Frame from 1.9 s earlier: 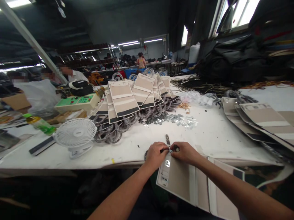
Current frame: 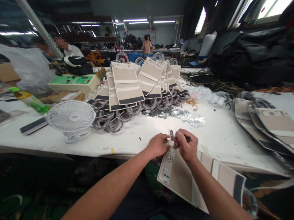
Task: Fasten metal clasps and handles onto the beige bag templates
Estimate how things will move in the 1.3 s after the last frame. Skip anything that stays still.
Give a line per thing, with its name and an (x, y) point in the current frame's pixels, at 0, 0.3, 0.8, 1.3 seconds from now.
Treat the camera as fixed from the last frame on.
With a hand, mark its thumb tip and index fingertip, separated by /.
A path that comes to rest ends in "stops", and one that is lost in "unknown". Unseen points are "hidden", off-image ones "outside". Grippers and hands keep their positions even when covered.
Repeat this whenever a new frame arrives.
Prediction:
left hand: (169, 145)/(170, 139) (173, 145)/(167, 146) (174, 143)/(170, 143) unknown
right hand: (177, 132)/(177, 143) (176, 133)/(178, 143) (175, 125)/(177, 138) (170, 125)/(174, 137)

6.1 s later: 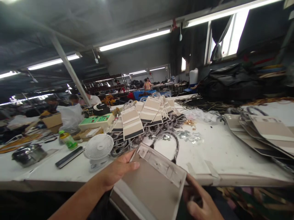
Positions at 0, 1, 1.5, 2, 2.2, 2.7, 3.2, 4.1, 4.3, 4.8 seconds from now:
beige and burgundy bag template with handles: (148, 186) (156, 186) (156, 191) (158, 193) (157, 192) (158, 191) (157, 191) stops
small silver metal plate: hidden hidden hidden hidden hidden hidden hidden (198, 141) (199, 142) (173, 162)
left hand: (141, 166)/(147, 151) (170, 166)/(170, 155) (174, 172)/(175, 166) (175, 177)/(175, 165) (175, 175)/(175, 163) (175, 174)/(175, 163) (175, 176)/(175, 164) (174, 174)/(174, 162) stops

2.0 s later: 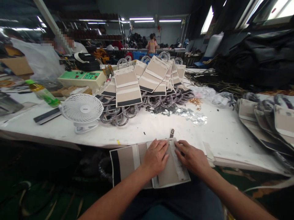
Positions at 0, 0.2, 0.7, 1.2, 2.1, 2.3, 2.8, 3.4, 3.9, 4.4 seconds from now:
small silver metal plate: hidden hidden hidden hidden (198, 123) (201, 124) (169, 140) (172, 140) stops
small silver metal plate: hidden hidden hidden hidden hidden hidden hidden hidden (194, 120) (191, 135)
left hand: (169, 155)/(171, 144) (169, 153)/(171, 142) (169, 152)/(171, 141) (169, 153)/(171, 142) (167, 152)/(171, 140) (168, 153)/(171, 141) (167, 152)/(169, 142) (168, 143)/(171, 142) stops
right hand: (177, 149)/(174, 142) (177, 148)/(174, 142) (177, 148)/(173, 140) (177, 149)/(172, 141) (200, 123)/(200, 123) (201, 123)/(201, 126) (173, 140)/(173, 143) (176, 136)/(176, 137) (194, 121)/(195, 122) (193, 134)/(193, 135)

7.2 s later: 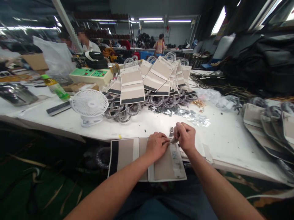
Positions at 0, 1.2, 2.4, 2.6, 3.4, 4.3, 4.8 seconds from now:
gray-handled hand tool: (175, 140) (166, 137) (181, 141) (184, 142) hidden hidden hidden
left hand: (168, 144)/(170, 143) (168, 140)/(161, 142) (168, 140)/(162, 142) (168, 140)/(162, 141) (167, 140)/(162, 141) (172, 183)/(177, 164) (172, 183)/(178, 162)
right hand: (176, 124)/(177, 137) (164, 125)/(169, 138) (172, 136)/(176, 142) (183, 122)/(186, 136) (167, 135)/(172, 141) (176, 154)/(175, 156) (178, 155)/(174, 155)

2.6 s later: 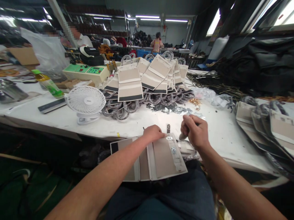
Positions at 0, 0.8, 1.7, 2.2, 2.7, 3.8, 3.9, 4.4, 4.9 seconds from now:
left hand: (167, 136)/(161, 137) (166, 135)/(161, 137) (171, 176)/(176, 158) (172, 176)/(177, 156) stops
right hand: (183, 117)/(185, 130) (167, 130)/(171, 136) (175, 149)/(174, 150) (177, 150)/(173, 150) (178, 151)/(175, 147) (177, 154)/(177, 156) (178, 154)/(177, 155) (179, 152)/(178, 154) (178, 150)/(178, 150)

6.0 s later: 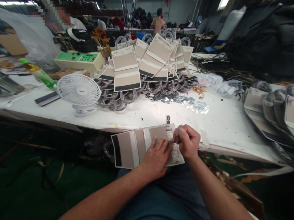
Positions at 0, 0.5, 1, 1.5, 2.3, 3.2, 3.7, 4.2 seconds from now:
beige and burgundy bag template with handles: (146, 147) (143, 148) (144, 151) (134, 153) (165, 167) (166, 136) (162, 132) (162, 143)
gray-handled hand tool: (174, 140) (171, 143) (168, 146) (206, 183) hidden (195, 149) (190, 150) (185, 150)
left hand: (170, 165)/(174, 146) (168, 164)/(172, 144) (167, 168)/(171, 149) (157, 158)/(165, 143) (149, 143)/(149, 123) (145, 110)/(154, 111) (138, 106)/(149, 106) (150, 121)/(155, 126)
right hand: (180, 128)/(182, 139) (159, 144)/(164, 154) (175, 132)/(176, 145) (220, 161)/(213, 172) (219, 133)/(206, 123) (195, 116)/(188, 124) (179, 129)/(180, 136) (183, 120)/(183, 113)

